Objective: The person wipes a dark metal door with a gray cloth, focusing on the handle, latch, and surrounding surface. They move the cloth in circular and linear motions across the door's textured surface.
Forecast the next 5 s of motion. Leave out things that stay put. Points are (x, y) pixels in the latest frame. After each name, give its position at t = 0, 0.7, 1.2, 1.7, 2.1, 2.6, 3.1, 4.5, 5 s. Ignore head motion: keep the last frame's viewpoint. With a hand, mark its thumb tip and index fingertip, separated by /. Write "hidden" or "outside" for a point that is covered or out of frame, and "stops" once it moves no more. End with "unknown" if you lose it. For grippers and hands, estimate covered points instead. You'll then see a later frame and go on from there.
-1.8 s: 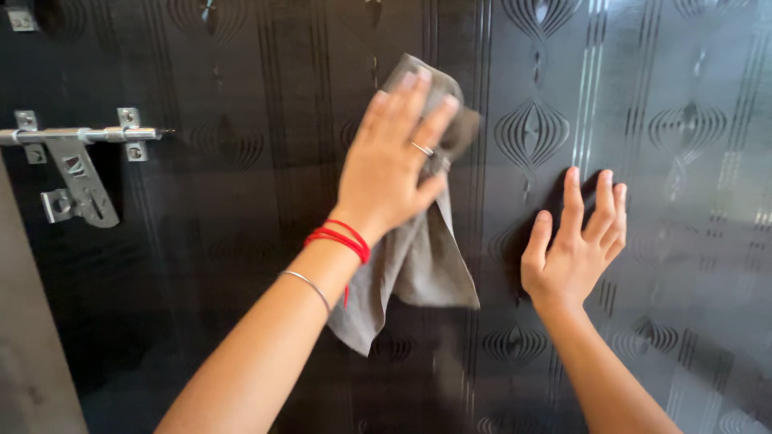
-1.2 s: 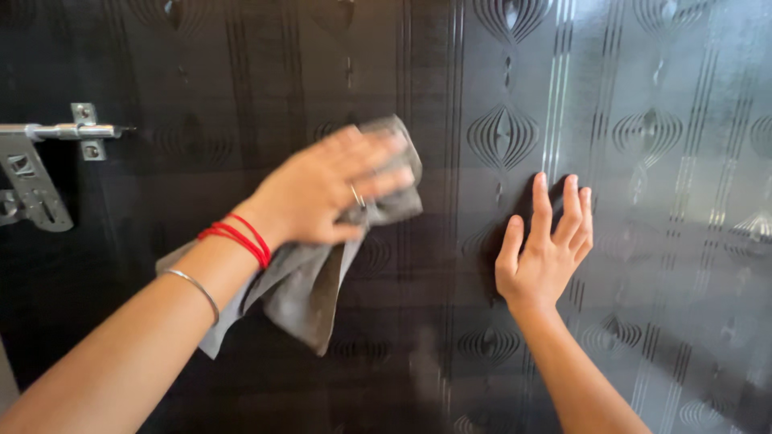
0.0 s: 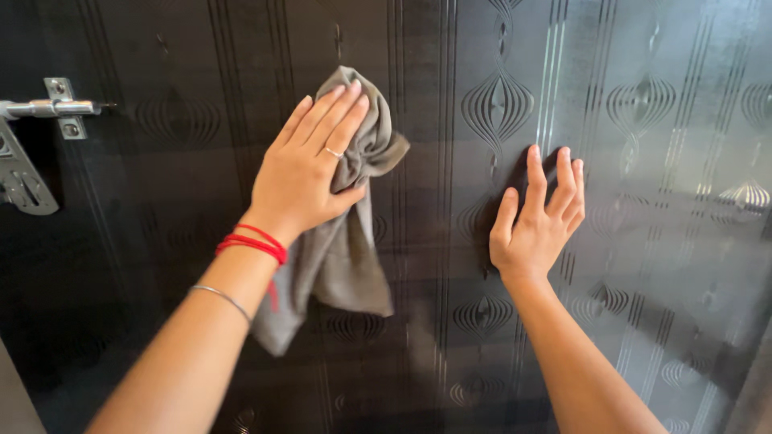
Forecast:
gray cloth: (333, 215) (319, 245) (404, 246) (331, 224) (400, 216) (395, 246) (392, 238) (503, 287) (489, 217)
left hand: (362, 184)/(365, 98) (359, 236)/(405, 175) (440, 224)/(457, 141) (373, 215)/(427, 152) (429, 183)/(437, 93) (453, 192)/(480, 139) (311, 191)/(312, 116) (286, 191)/(276, 130) (286, 189)/(276, 129)
right hand: (512, 192)/(535, 152) (511, 200)/(532, 161) (514, 198)/(533, 161) (518, 200)/(536, 162) (510, 198)/(533, 161) (382, 204)/(400, 155) (382, 199)/(435, 148) (493, 255)/(542, 214) (468, 176)/(503, 139)

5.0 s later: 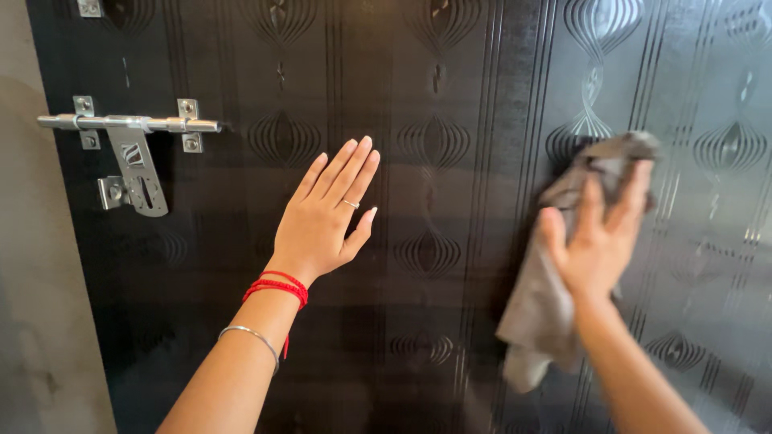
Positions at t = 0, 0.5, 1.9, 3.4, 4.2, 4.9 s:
gray cloth: (569, 256) (511, 295) (634, 304) (482, 337) (495, 297) (635, 291)
left hand: (373, 208)/(375, 152) (366, 210)/(370, 155) (367, 214)/(369, 160) (384, 221)/(338, 175) (390, 225)/(343, 176) (387, 218)/(343, 167)
right hand: (549, 211)/(590, 177) (507, 249)/(515, 214) (671, 254)/(708, 240) (444, 290)/(468, 249) (471, 238)/(472, 199) (639, 220)/(669, 187)

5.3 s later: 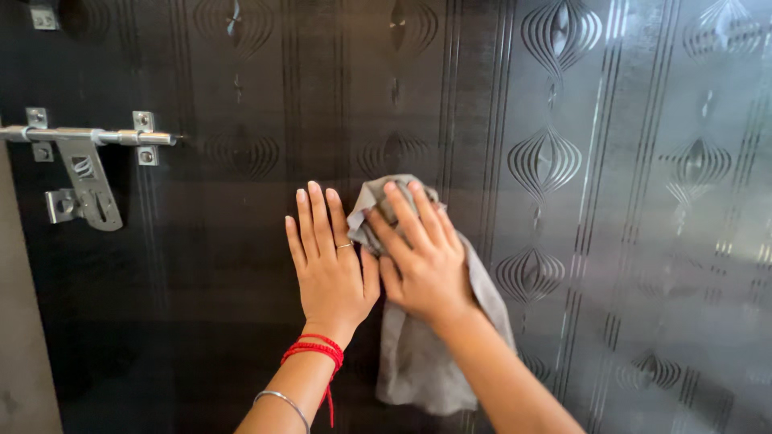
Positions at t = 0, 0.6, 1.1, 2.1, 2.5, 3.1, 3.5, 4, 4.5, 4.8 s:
gray cloth: (425, 295) (592, 337) (507, 301) (561, 294) (574, 349) (567, 271) (529, 330) (561, 268) (579, 331) (566, 294)
right hand: (385, 254)/(370, 210) (615, 263)/(650, 240) (485, 248)/(482, 205) (562, 227)/(580, 186) (574, 277)/(605, 258) (575, 203)/(596, 164) (524, 264)/(559, 232) (565, 199)/(588, 156) (559, 269)/(589, 237) (533, 238)/(536, 192)

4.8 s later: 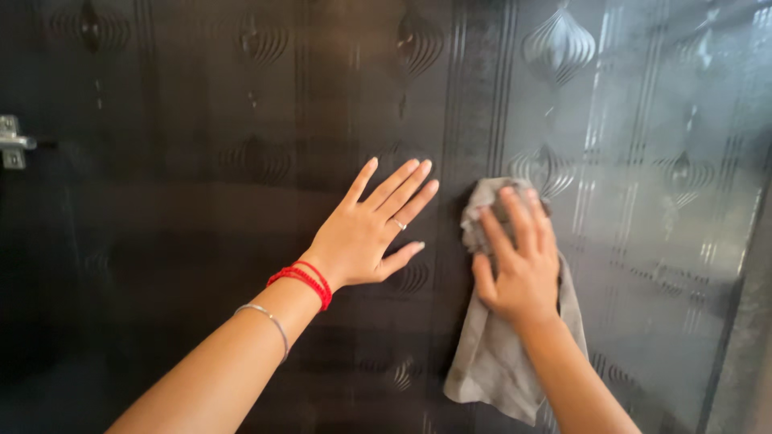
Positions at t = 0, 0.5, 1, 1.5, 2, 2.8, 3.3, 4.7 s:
gray cloth: (509, 304) (561, 296) (571, 299) (592, 311) (579, 270) (561, 300) (624, 365) (567, 353)
left hand: (421, 245)/(433, 180) (435, 245)/(439, 176) (429, 247)/(446, 187) (431, 244)/(451, 187) (435, 249)/(456, 191) (441, 246)/(460, 188) (444, 247)/(463, 191) (443, 251)/(466, 199)
right hand: (483, 252)/(484, 210) (560, 222)/(585, 196) (571, 230)/(598, 197) (590, 246)/(631, 225) (593, 194)/(624, 159) (554, 230)/(578, 193) (659, 307)/(699, 297) (562, 302)/(587, 271)

